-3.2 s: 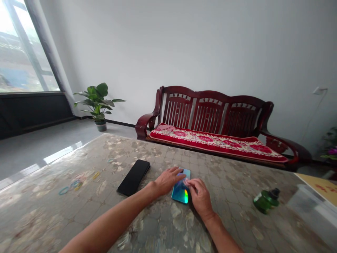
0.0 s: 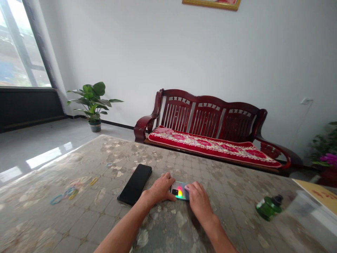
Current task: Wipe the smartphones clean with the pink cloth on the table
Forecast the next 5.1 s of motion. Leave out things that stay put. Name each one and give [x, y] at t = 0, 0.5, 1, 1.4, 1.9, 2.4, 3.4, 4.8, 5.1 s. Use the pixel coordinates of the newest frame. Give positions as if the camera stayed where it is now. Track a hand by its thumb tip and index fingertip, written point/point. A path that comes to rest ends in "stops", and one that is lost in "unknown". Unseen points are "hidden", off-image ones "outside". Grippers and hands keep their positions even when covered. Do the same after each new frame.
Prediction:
small pink cloth: [187, 187] [185, 191] [179, 191] [198, 195] [203, 188] [196, 184] [193, 193] [190, 183] [189, 179]
right hand: [191, 189]/[185, 191] [190, 193]/[183, 193] [182, 197]/[177, 194] [202, 199]/[195, 198] [207, 190]/[202, 191] [198, 186]/[193, 187] [199, 195]/[193, 196] [193, 185]/[189, 185] [192, 180]/[188, 182]

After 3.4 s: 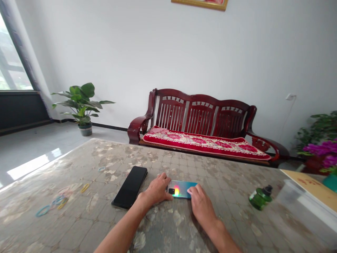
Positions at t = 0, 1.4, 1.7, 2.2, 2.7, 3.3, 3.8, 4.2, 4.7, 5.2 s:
blue iridescent smartphone: [183, 190] [181, 184] [182, 184] [183, 184] [186, 185] [186, 183] stops
small pink cloth: [190, 191] [187, 182] [186, 178] [187, 171] [187, 174] [187, 177] [187, 177] [186, 174] [183, 167] [183, 165]
left hand: [171, 199]/[170, 185] [177, 198]/[169, 187] [173, 201]/[173, 191] [180, 197]/[180, 198] [186, 204]/[183, 203] [183, 197]/[183, 193] [181, 194]/[183, 191] stops
right hand: [195, 192]/[189, 194] [189, 183]/[185, 184] [188, 178]/[184, 180] [190, 173]/[186, 175] [191, 176]/[186, 178] [190, 177]/[186, 179] [191, 177]/[186, 180] [190, 175]/[185, 177] [186, 168]/[182, 171] [185, 166]/[182, 168]

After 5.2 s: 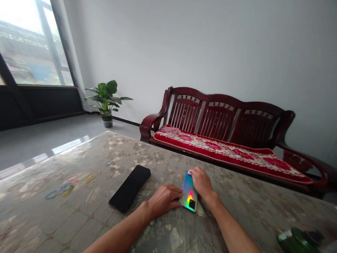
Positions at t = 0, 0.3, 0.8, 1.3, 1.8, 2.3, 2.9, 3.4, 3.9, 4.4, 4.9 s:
small pink cloth: [190, 172] [188, 189] [192, 190] [193, 187] [195, 174] [196, 174] [201, 181] [196, 189] [205, 192] [198, 188] [191, 186]
left hand: [184, 206]/[183, 203] [183, 205]/[183, 203] [184, 205]/[184, 203] [184, 203]/[183, 201] [191, 222]/[191, 195] [193, 211]/[193, 194] [176, 197]/[180, 195] [177, 195]/[180, 195] [178, 194]/[178, 194] [178, 188]/[180, 190] [178, 187]/[180, 189]
right hand: [193, 174]/[188, 176] [191, 190]/[186, 193] [197, 193]/[190, 194] [196, 188]/[192, 190] [195, 172]/[193, 173] [195, 172]/[194, 173] [203, 179]/[201, 182] [198, 194]/[193, 191] [207, 196]/[201, 192] [200, 194]/[195, 189] [193, 192]/[188, 188]

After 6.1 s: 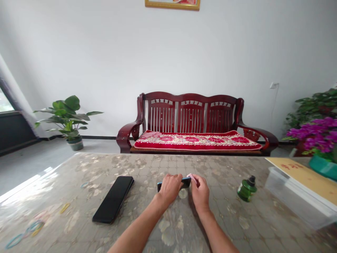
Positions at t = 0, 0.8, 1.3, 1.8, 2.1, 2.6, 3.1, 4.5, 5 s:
blue iridescent smartphone: [174, 184] [178, 177] [172, 181] [169, 181] [165, 185] [166, 187] [165, 189] [168, 185] [170, 187]
small pink cloth: [191, 177] [187, 179] [182, 178] [179, 179] [176, 178] [180, 177] [172, 179] [183, 177] [178, 182]
left hand: [181, 183]/[180, 183] [175, 175]/[177, 172] [170, 177]/[171, 176] [166, 181]/[166, 181] [160, 186]/[159, 185] [158, 190]/[156, 190] [158, 191]/[158, 190] [158, 189]/[163, 178] [163, 198]/[166, 179]
right hand: [192, 178]/[190, 176] [186, 176]/[184, 175] [181, 176]/[179, 175] [181, 179]/[178, 178] [178, 181]/[173, 178] [182, 180]/[177, 178] [175, 183]/[169, 181] [186, 177]/[183, 175] [182, 184]/[177, 184]

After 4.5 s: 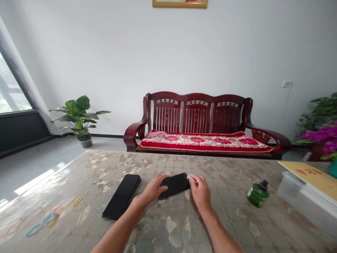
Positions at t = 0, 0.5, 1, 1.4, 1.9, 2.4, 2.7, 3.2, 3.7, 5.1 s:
blue iridescent smartphone: [174, 186] [176, 187] [175, 192] [172, 193] [171, 193] [172, 193] [174, 192] [173, 192] [173, 193] [172, 194]
small pink cloth: [190, 178] [185, 183] [185, 183] [185, 183] [182, 182] [165, 184] [164, 197] [167, 196] [182, 194] [202, 189]
left hand: [164, 189]/[170, 178] [170, 198]/[172, 179] [170, 207]/[171, 186] [164, 206]/[163, 187] [164, 206]/[163, 187] [165, 205]/[163, 187] [165, 205]/[163, 186] [165, 205]/[163, 186] [165, 205]/[164, 186] [161, 203]/[165, 186]
right hand: [193, 178]/[190, 176] [189, 185]/[183, 185] [190, 183]/[184, 186] [188, 184]/[184, 186] [183, 184]/[180, 186] [167, 184]/[164, 187] [167, 196]/[162, 200] [171, 196]/[166, 200] [186, 196]/[180, 196] [183, 201]/[179, 183]

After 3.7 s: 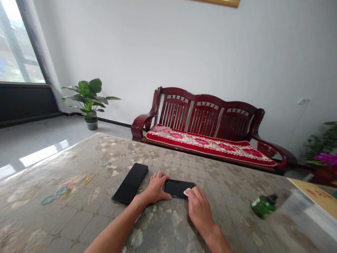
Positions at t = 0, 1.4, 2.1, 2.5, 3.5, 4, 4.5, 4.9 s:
blue iridescent smartphone: [180, 189] [181, 190] [181, 194] [249, 231] [279, 235] [268, 212] [267, 213] [273, 216]
small pink cloth: [187, 192] [208, 190] stops
green bottle with black cap: [264, 206] [264, 206] [264, 206] [264, 206] [258, 197] [246, 183] stops
left hand: [169, 198]/[170, 181] [167, 196]/[172, 180] [174, 195]/[175, 178] [174, 190]/[173, 179] [174, 191]/[174, 187] stops
right hand: [192, 194]/[186, 194] [189, 199]/[186, 181] [181, 206]/[179, 181] [250, 248]/[243, 215] [267, 232]/[271, 221] [255, 206]/[263, 202] [256, 207]/[266, 203] [234, 197]/[232, 193]

